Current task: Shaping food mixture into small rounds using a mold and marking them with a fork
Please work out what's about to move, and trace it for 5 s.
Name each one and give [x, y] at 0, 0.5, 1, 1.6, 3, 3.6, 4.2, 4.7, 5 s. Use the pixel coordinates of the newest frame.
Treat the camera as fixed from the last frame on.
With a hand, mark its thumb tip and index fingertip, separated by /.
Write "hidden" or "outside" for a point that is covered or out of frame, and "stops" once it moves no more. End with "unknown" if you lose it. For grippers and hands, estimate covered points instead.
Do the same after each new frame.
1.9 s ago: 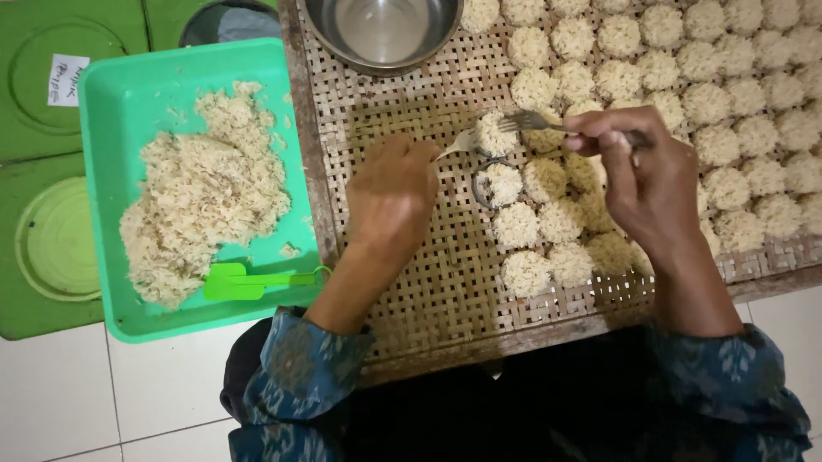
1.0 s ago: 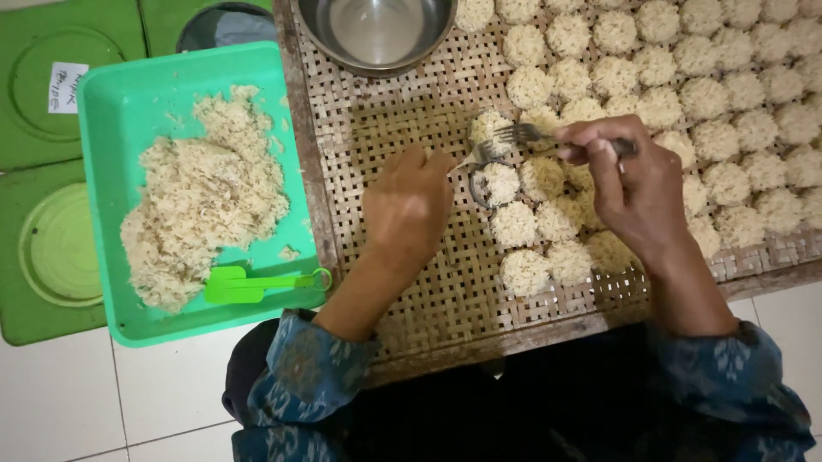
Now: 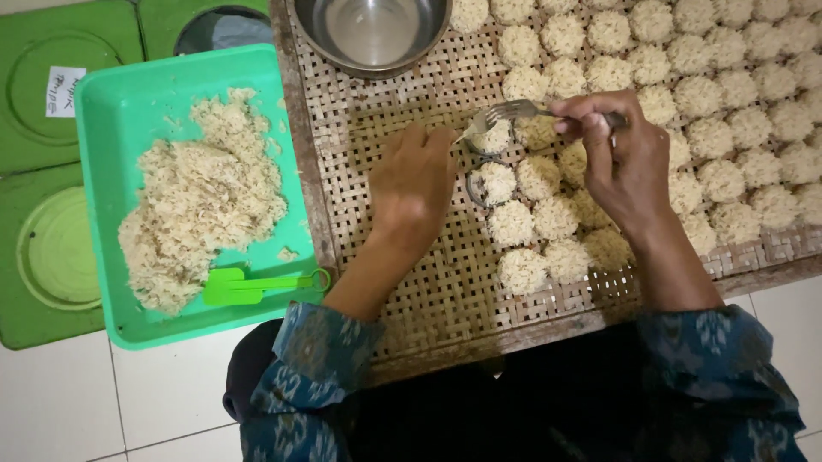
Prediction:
silver metal fork: [457, 139] [443, 155] [435, 197] [431, 200] [420, 189] [424, 186] [433, 194] [444, 203] [434, 190]
metal fork with darker handle: [557, 113] [598, 156] [525, 174] [547, 163] [528, 166] [543, 169] [547, 177] [545, 173] [557, 158]
left hand: [442, 163]/[444, 142] [431, 167]/[436, 167] [408, 214]/[421, 194] [407, 205]/[421, 204] [395, 198]/[408, 196] [395, 195]/[407, 191] [408, 203]/[422, 199] [424, 208]/[437, 200] [416, 194]/[426, 187]
right hand: [585, 108]/[584, 109] [645, 139]/[632, 139] [555, 166]/[538, 167] [573, 154]/[564, 153] [561, 160]/[552, 160] [576, 156]/[570, 154] [575, 163]/[569, 163] [574, 164]/[567, 162] [597, 148]/[595, 150]

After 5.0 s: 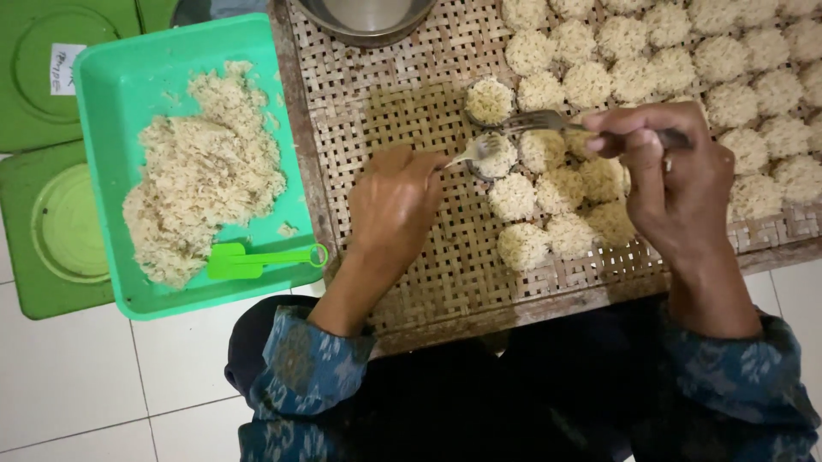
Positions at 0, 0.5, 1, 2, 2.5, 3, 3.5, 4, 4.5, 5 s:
silver metal fork: [448, 163] [445, 163] [432, 173] [426, 168] [426, 164] [435, 170] [437, 175] [414, 160] [401, 159] [415, 165]
metal fork with darker handle: [586, 128] [564, 136] [566, 136] [553, 140] [553, 139] [563, 159] [556, 138] [559, 153] [539, 146] [548, 150]
left hand: [428, 167]/[439, 160] [420, 170]/[433, 163] [397, 184]/[414, 180] [397, 179]/[413, 174] [397, 181]/[413, 170] [408, 173]/[424, 173] [415, 177]/[428, 172] [389, 173]/[396, 163] [378, 177]/[385, 161] [385, 186]/[398, 168]
right hand: [634, 117]/[630, 119] [596, 136]/[590, 133] [601, 135]/[596, 131] [583, 142]/[579, 138] [589, 136]/[585, 135] [604, 144]/[596, 142] [591, 126]/[589, 123] [594, 138]/[581, 140] [568, 140]/[555, 136] [579, 139]/[566, 136]

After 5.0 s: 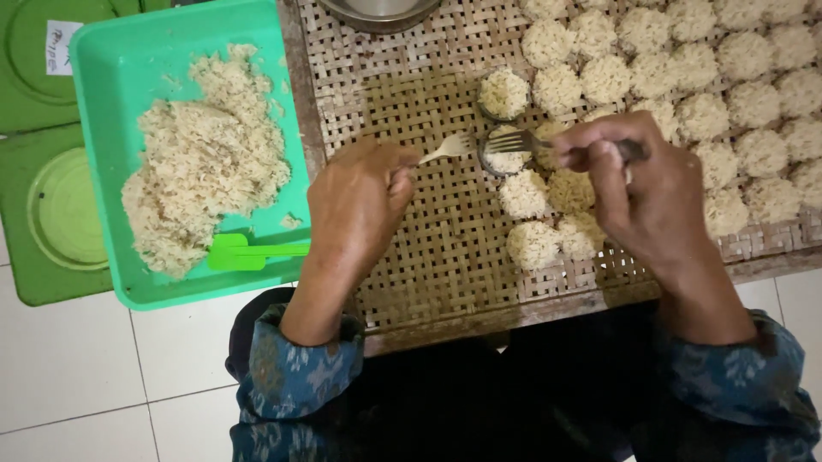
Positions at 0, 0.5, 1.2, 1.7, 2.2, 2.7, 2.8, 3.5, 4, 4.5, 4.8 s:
silver metal fork: [425, 158] [442, 167] [451, 168] [443, 170] [445, 176] [452, 177] [455, 177] [455, 178] [448, 177] [450, 176] [457, 170]
metal fork with darker handle: [561, 145] [583, 137] [565, 146] [565, 148] [562, 152] [587, 156] [583, 150] [588, 154] [590, 152] [582, 152] [604, 153]
left hand: [394, 178]/[407, 160] [416, 171]/[434, 163] [430, 176]/[440, 167] [413, 175]/[427, 177] [414, 180]/[434, 177] [424, 182]/[443, 179] [426, 184]/[444, 177] [427, 186]/[443, 181] [419, 184]/[436, 179] [420, 182]/[440, 177] [432, 178]/[443, 173]
right hand: [594, 135]/[581, 132] [624, 121]/[617, 121] [599, 137]/[592, 137] [601, 138]/[594, 135] [596, 144]/[587, 142] [627, 140]/[620, 137] [624, 131]/[619, 127] [632, 140]/[625, 142] [627, 147]/[622, 146] [617, 150]/[611, 145] [648, 140]/[645, 138]

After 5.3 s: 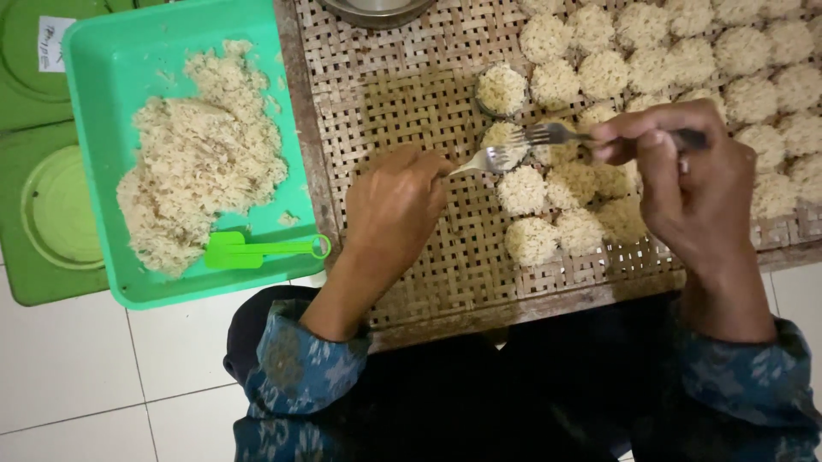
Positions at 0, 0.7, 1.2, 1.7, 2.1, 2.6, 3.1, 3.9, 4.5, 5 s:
silver metal fork: [456, 171] [440, 164] [435, 159] [434, 161] [434, 160] [438, 158] [452, 168] [440, 163] [433, 132] [435, 118]
metal fork with darker handle: [600, 137] [580, 140] [571, 148] [567, 155] [561, 158] [563, 150] [576, 148] [588, 142] [578, 110] [575, 94]
left hand: [438, 179]/[445, 170] [412, 167]/[425, 165] [405, 159]/[418, 165] [395, 171]/[421, 165] [401, 174]/[423, 166] [407, 167]/[422, 164] [424, 174]/[438, 173] [418, 167]/[429, 164] [412, 138]/[420, 135] [417, 128]/[424, 124]
right hand: [643, 119]/[639, 121] [609, 132]/[600, 132] [610, 147]/[603, 141] [604, 149]/[586, 144] [593, 154]/[579, 147] [596, 146]/[585, 142] [605, 146]/[597, 142] [627, 133]/[614, 130] [613, 107]/[611, 104] [609, 89]/[606, 88]

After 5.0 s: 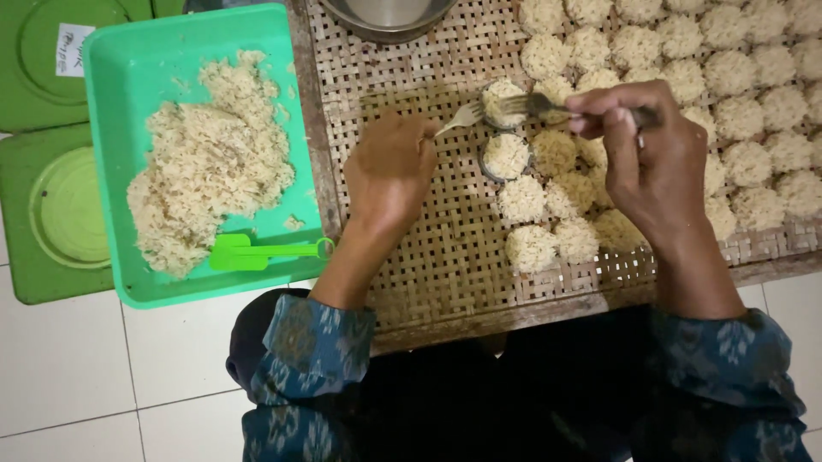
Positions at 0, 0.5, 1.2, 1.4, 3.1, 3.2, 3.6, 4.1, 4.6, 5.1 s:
silver metal fork: [441, 131] [444, 125] [494, 135] hidden [241, 73] [224, 68] outside [106, 317] [134, 298] [135, 293]
metal fork with darker handle: [575, 109] [597, 104] [477, 155] [355, 111] [233, 101] [216, 102] [32, 243] [140, 321] [155, 306] [162, 301]
green plastic scoop: [263, 252] [263, 252] [263, 252] [263, 252] [263, 252] [263, 252] [263, 252] [255, 254] [227, 249] [190, 198]
left hand: [423, 140]/[429, 136] [428, 138]/[434, 127] [474, 150]/[501, 146] [355, 100]/[368, 126] [239, 89]/[249, 111] [221, 93]/[232, 115] [25, 233]/[48, 229] [121, 320]/[132, 320] [142, 303]/[158, 301] [148, 298]/[163, 297]
right hand: [608, 105]/[604, 103] [636, 87]/[630, 90] [477, 211]/[482, 204] [460, 80]/[451, 94] unknown

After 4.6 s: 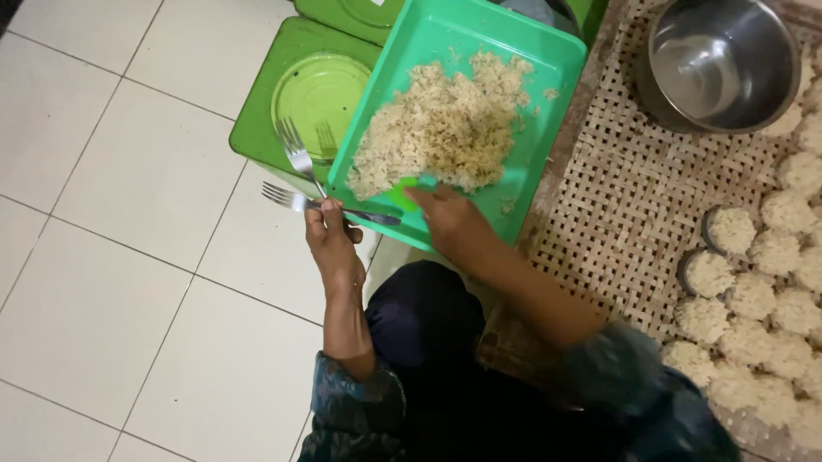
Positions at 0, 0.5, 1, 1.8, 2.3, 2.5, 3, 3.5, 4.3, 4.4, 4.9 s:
silver metal fork: [322, 191] [321, 187] [325, 187] [313, 185] [310, 188] [301, 189] [371, 148] [639, 112] [633, 134] [634, 139] [661, 172]
metal fork with darker handle: [331, 208] [334, 206] [334, 205] [326, 205] [320, 207] [307, 207] [367, 172] [613, 130] [606, 150] [609, 153] [630, 189]
green plastic scoop: [421, 199] [439, 143] [467, 157] [457, 199] stops
small clump of sticky rice: hidden hidden hidden hidden [511, 134] [528, 128] [558, 128] [803, 210] [790, 245] [762, 254] [761, 256]
left hand: [325, 199]/[335, 206] [328, 198]/[336, 204] [329, 198]/[339, 203] [325, 195]/[326, 200] [318, 200]/[324, 200] [307, 201]/[313, 206] [382, 164]/[376, 160] [635, 136]/[628, 135] [622, 145]/[619, 155] [625, 149]/[620, 159] [638, 187]/[635, 196]
right hand: [427, 212]/[400, 186] [448, 175]/[447, 146] [480, 189]/[472, 166] [454, 122]/[449, 115] [497, 150]/[498, 130] [520, 129]/[505, 112] [567, 124]/[544, 99] [817, 224]/[804, 190] [790, 260]/[774, 223] [783, 272]/[752, 227] [781, 269]/[767, 232]

